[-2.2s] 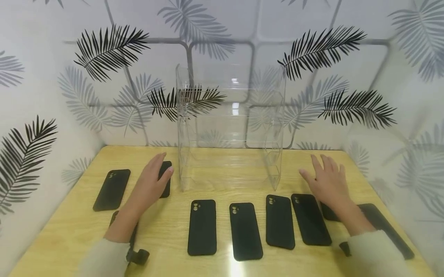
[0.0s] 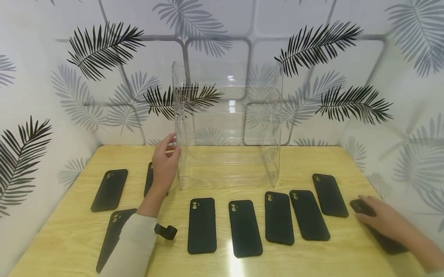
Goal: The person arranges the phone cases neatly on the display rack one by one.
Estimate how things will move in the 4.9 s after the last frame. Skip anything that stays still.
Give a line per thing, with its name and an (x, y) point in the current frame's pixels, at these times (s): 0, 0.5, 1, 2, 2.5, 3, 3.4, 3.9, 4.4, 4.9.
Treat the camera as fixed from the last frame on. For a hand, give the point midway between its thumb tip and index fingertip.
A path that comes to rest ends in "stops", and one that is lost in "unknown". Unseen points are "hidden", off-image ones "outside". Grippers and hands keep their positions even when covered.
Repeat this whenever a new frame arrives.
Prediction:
black phone case: (378, 226) (362, 208) (343, 182) (282, 127) (264, 99) (256, 77) (256, 83) (254, 85) stops
right hand: (347, 199) (337, 184) (323, 160) (271, 112) (255, 84) (249, 63) (249, 69) (248, 71) (248, 72) (256, 82)

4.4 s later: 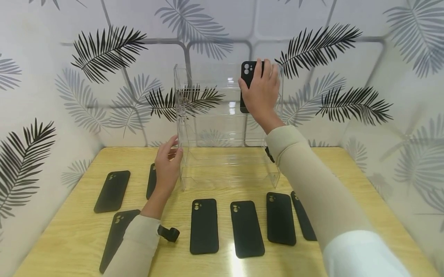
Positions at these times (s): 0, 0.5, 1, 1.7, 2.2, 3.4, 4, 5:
black phone case: (332, 196) (332, 196) (332, 196) (332, 196) (332, 196) (331, 196) (332, 193) (305, 158)
right hand: (249, 74) (257, 84) (274, 117) (309, 154) (316, 169) (312, 177) (314, 173) (291, 141)

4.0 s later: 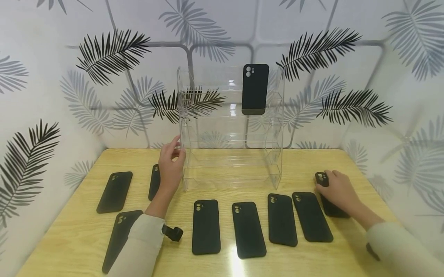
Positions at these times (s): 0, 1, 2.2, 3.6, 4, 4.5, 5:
black phone case: (333, 195) (306, 159) (253, 109) (230, 86) (230, 89) stops
right hand: (315, 175) (292, 143) (243, 94) (223, 74) (223, 77) (226, 79) (229, 83)

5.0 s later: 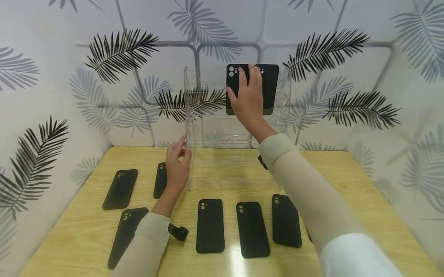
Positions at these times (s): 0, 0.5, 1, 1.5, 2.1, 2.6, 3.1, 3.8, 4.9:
black phone case: (317, 219) (317, 219) (317, 219) (317, 219) (318, 218) (318, 217) (316, 205) (294, 171) (252, 121)
right hand: (235, 83) (257, 106) (285, 148) (299, 185) (297, 196) (298, 194) (299, 183) (283, 154) (243, 109)

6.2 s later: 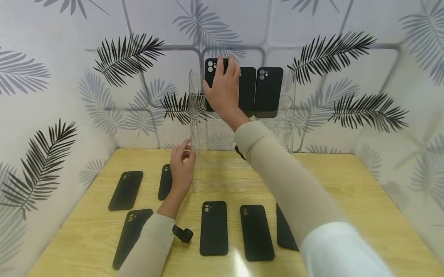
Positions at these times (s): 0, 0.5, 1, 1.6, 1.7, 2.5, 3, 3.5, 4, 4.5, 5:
right hand: (215, 73) (212, 75) (211, 81) (214, 85) (216, 86) (245, 130) (267, 163) (279, 189) (278, 199) (278, 200) (276, 196)

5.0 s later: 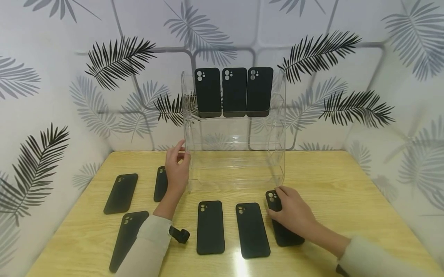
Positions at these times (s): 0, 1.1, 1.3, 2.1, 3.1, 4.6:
black phone case: (284, 218) (272, 161) (271, 158) (267, 113) (259, 114) (257, 117)
right hand: (270, 193) (260, 145) (260, 141) (259, 100) (252, 101) (251, 181)

